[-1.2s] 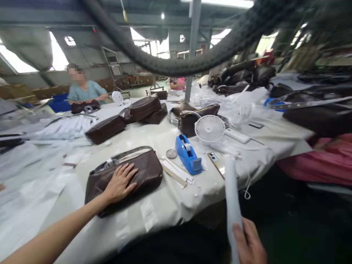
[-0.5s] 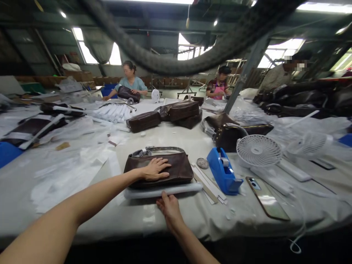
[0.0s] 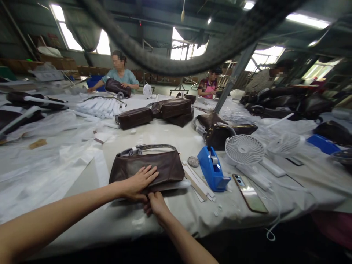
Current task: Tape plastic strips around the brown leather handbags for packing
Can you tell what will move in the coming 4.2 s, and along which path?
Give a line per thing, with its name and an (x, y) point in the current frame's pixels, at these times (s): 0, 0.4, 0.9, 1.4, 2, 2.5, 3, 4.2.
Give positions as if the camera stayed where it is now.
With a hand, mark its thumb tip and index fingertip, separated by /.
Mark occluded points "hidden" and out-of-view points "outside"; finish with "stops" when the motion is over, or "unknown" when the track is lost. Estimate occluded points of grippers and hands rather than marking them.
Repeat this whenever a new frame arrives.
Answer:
white foam tube: (157, 189) (158, 192) (154, 193) (151, 201) (191, 172) (189, 168) stops
left hand: (145, 199)/(159, 173) (141, 191)/(159, 183) (142, 192)/(158, 174) (150, 188)/(156, 171) (157, 178)/(154, 180) (158, 174)/(155, 176) (154, 179)/(160, 181) (124, 185)/(140, 177)
right hand: (148, 189)/(145, 197) (154, 196)/(155, 202) (175, 186)/(179, 169) (184, 202)/(182, 192) (191, 184)/(194, 177) (178, 180)/(178, 175) unknown

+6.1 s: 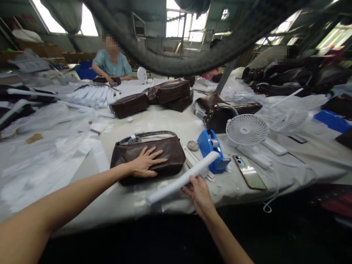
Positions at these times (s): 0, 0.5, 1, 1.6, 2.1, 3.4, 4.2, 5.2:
white foam tube: (184, 179) (157, 170) (158, 173) (160, 175) hidden hidden (177, 175) (177, 175)
left hand: (154, 172)/(166, 159) (157, 172)/(165, 158) (154, 173)/(166, 158) (149, 176)/(166, 163) (154, 174)/(168, 166) (161, 173)/(170, 165) stops
right hand: (191, 170)/(189, 170) (156, 170)/(157, 170) (158, 174)/(155, 182) (155, 175)/(154, 185) (164, 154)/(165, 156) (170, 149)/(167, 147) (173, 184)/(173, 186) (168, 136)/(168, 138)

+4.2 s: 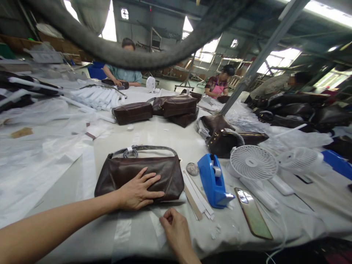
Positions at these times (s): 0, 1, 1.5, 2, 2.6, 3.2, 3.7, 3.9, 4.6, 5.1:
translucent plastic strip: (157, 226) (157, 226) (148, 154) (169, 151) (171, 162) (169, 176) (167, 182) stops
left hand: (151, 200)/(164, 194) (151, 199)/(165, 192) (151, 199)/(165, 191) (148, 201)/(165, 194) (149, 201)/(165, 195) (160, 204)/(168, 181) (167, 206)/(173, 188) (167, 210)/(175, 190) (167, 205)/(174, 192) (165, 204)/(174, 194)
right hand: (164, 216)/(164, 220) (167, 156)/(166, 159) (146, 147)/(149, 146) (170, 143)/(173, 145) (165, 162)/(164, 162) (174, 195)/(163, 183) outside/(164, 235) (165, 239)/(159, 238) (188, 253)/(176, 250) (186, 253)/(174, 248)

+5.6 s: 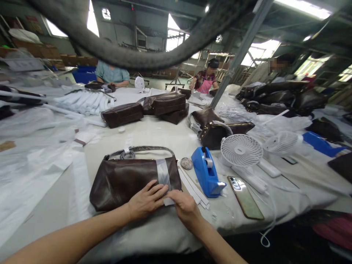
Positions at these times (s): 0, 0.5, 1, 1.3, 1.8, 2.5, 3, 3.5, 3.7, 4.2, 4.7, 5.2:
translucent plastic strip: (163, 178) (163, 178) (161, 174) (161, 172) (162, 173) (163, 169) (164, 175) stops
piece of clear tape: hidden hidden hidden hidden hidden hidden hidden (213, 163) (223, 173) (219, 178) (224, 198) (225, 200)
left hand: (159, 204)/(168, 197) (158, 196)/(161, 198) (161, 196)/(167, 191) (159, 195)/(164, 191) (159, 195)/(162, 196) (169, 203)/(169, 182) stops
right hand: (175, 197)/(165, 197) (174, 191)/(166, 191) (171, 190)/(160, 189) (167, 176)/(161, 176) (163, 170)/(161, 173) (162, 167)/(164, 171) (188, 165)/(186, 159) (217, 163)/(215, 164) (229, 169)/(226, 178) (220, 176)/(219, 180) (223, 194)/(222, 198) (225, 200)/(225, 200)

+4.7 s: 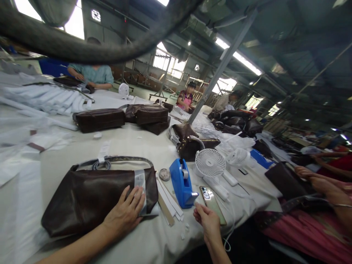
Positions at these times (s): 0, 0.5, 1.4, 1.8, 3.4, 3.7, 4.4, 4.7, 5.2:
brown leather handbag: (100, 200) (100, 200) (100, 200) (100, 200) (100, 200) (114, 189) (113, 193) (119, 191) (119, 193)
piece of clear tape: (195, 206) (196, 208) (140, 176) (137, 178) hidden hidden hidden hidden hidden
left hand: (144, 217)/(146, 196) (144, 217)/(146, 195) (143, 213)/(146, 193) (142, 209)/(145, 192) unknown
right hand: (194, 202)/(194, 206) (196, 207)/(196, 208) (144, 177)/(142, 181) (139, 179)/(135, 174) unknown

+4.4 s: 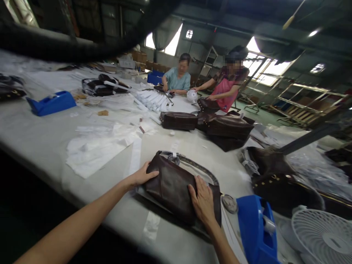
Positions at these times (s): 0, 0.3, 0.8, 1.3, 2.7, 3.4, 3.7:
brown leather handbag: (179, 194) (182, 195) (179, 196) (179, 196) (179, 185) (171, 181) (170, 181)
translucent plastic strip: (151, 226) (151, 226) hidden hidden (170, 157) stops
left hand: (159, 171)/(155, 163) (161, 174)/(156, 163) (160, 153)/(159, 152) (176, 153)/(174, 151) (168, 156)/(173, 152) stops
right hand: (191, 186)/(195, 177) (194, 189)/(197, 179) (194, 191)/(197, 180) (195, 194)/(198, 180) (197, 185)/(200, 178) (173, 156)/(173, 160) (172, 154)/(173, 160)

